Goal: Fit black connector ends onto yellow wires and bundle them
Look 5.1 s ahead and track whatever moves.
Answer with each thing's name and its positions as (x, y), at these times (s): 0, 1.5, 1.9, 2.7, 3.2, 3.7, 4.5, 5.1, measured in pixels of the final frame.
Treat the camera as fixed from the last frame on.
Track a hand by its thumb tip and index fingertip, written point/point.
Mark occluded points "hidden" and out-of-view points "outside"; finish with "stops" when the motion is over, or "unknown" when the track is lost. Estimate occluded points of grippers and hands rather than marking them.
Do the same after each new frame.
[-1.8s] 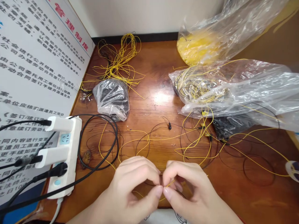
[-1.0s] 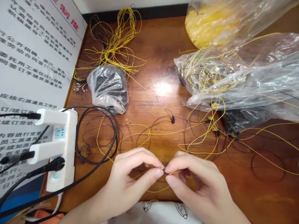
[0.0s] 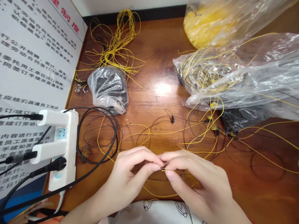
right hand: (169, 168)/(166, 176) (170, 166)/(165, 173) (169, 165)/(164, 171) (169, 166)/(164, 172) (169, 166)/(165, 172) (169, 165)/(164, 172) (170, 166)/(164, 172) (169, 165)/(164, 169)

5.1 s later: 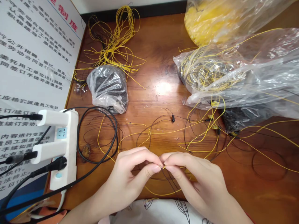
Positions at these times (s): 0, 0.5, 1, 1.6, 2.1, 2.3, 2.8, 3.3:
yellow wire with connector end: (164, 167) (164, 166) (162, 166) (163, 169) (159, 167) (159, 167) (158, 168) (226, 217)
left hand: (160, 163)/(163, 171) (159, 162)/(162, 169) (159, 163)/(160, 171) (159, 164)/(161, 169) (152, 156)/(155, 161) (151, 157)/(154, 162) (152, 156)/(152, 163) (119, 127)/(118, 130)
right hand: (170, 165)/(164, 169) (169, 164)/(164, 167) (166, 167)/(163, 172) (165, 169)/(166, 177) (164, 169)/(164, 177) (165, 168)/(164, 176) (164, 170)/(164, 179) (250, 175)/(237, 177)

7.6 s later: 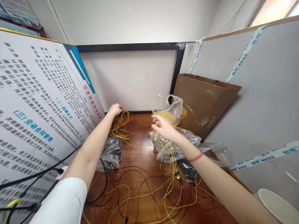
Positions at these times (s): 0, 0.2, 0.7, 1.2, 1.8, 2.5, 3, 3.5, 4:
left hand: (125, 108)/(124, 107) (128, 111)/(126, 108) (125, 113)/(127, 112) (158, 194)/(163, 193) (123, 171)/(123, 176) (112, 171)/(112, 172) (129, 186)/(132, 188) (127, 184)/(130, 186) (130, 185)/(133, 186)
right hand: (153, 126)/(150, 118) (170, 148)/(164, 141) (191, 177)/(186, 179) (156, 204)/(156, 206) (194, 168)/(195, 170) (186, 170)/(186, 170) (194, 174)/(197, 167) (145, 194)/(144, 197) (155, 184)/(156, 191)

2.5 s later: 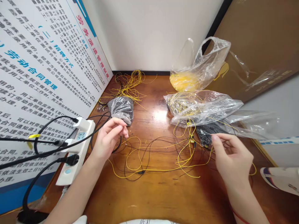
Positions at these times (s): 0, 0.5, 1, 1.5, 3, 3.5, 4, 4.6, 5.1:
thin black wire with connector: (149, 151) (149, 151) (149, 151) (149, 151) (169, 139) (216, 113) (191, 142) (156, 139) (158, 138)
left hand: (125, 125)/(125, 127) (142, 142)/(145, 144) (140, 140)/(143, 142) (143, 141)/(146, 142) (166, 140)/(165, 142) (143, 124)/(140, 131) (140, 135)/(142, 127) (151, 148)/(152, 138) (151, 141)/(152, 141)
right hand: (212, 136)/(211, 136) (227, 141)/(238, 134) (157, 150)/(156, 152) (172, 143)/(173, 150) (174, 143)/(174, 151) unknown

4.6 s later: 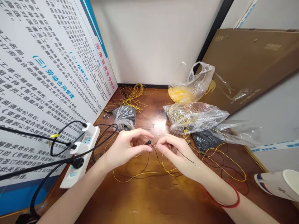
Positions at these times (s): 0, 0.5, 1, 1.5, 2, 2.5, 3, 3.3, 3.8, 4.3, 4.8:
thin black wire with connector: (156, 144) (158, 143) (157, 143) (172, 152) (152, 146) (156, 79) (163, 40) (127, 47) (121, 78) (123, 86) hidden
left hand: (153, 148)/(155, 140) (153, 143)/(154, 144) (150, 137)/(147, 137) (179, 151)/(175, 152) (125, 89)/(127, 93) (137, 77)/(138, 80) (156, 21)/(158, 28) (125, 29)/(127, 42) (113, 85)/(112, 87) (121, 83)/(122, 84) (178, 134)/(178, 131)
right hand: (156, 144)/(156, 150) (160, 143)/(161, 151) (165, 147)/(163, 142) (160, 150)/(160, 161) (163, 136)/(161, 148) (182, 64)/(177, 66) (157, 76)/(159, 63) outside/(128, 11) (122, 61)/(124, 64) (137, 85)/(135, 85) (190, 138)/(186, 136)

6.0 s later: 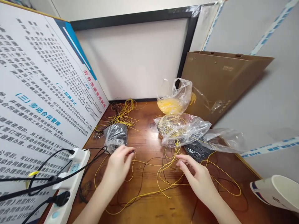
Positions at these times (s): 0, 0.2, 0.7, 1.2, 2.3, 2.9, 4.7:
long yellow wire: hidden hidden hidden hidden hidden (184, 134) (294, 132)
left hand: (131, 151)/(135, 150) (113, 148)/(116, 148) (115, 136)/(114, 137) (154, 145)/(151, 149) (162, 130)/(168, 126) (167, 128)/(172, 129) (170, 136)/(168, 142)
right hand: (180, 161)/(175, 158) (178, 163)/(173, 158) (180, 162)/(174, 158) (188, 140)/(175, 135) (178, 144)/(175, 144) (185, 134)/(181, 133) unknown

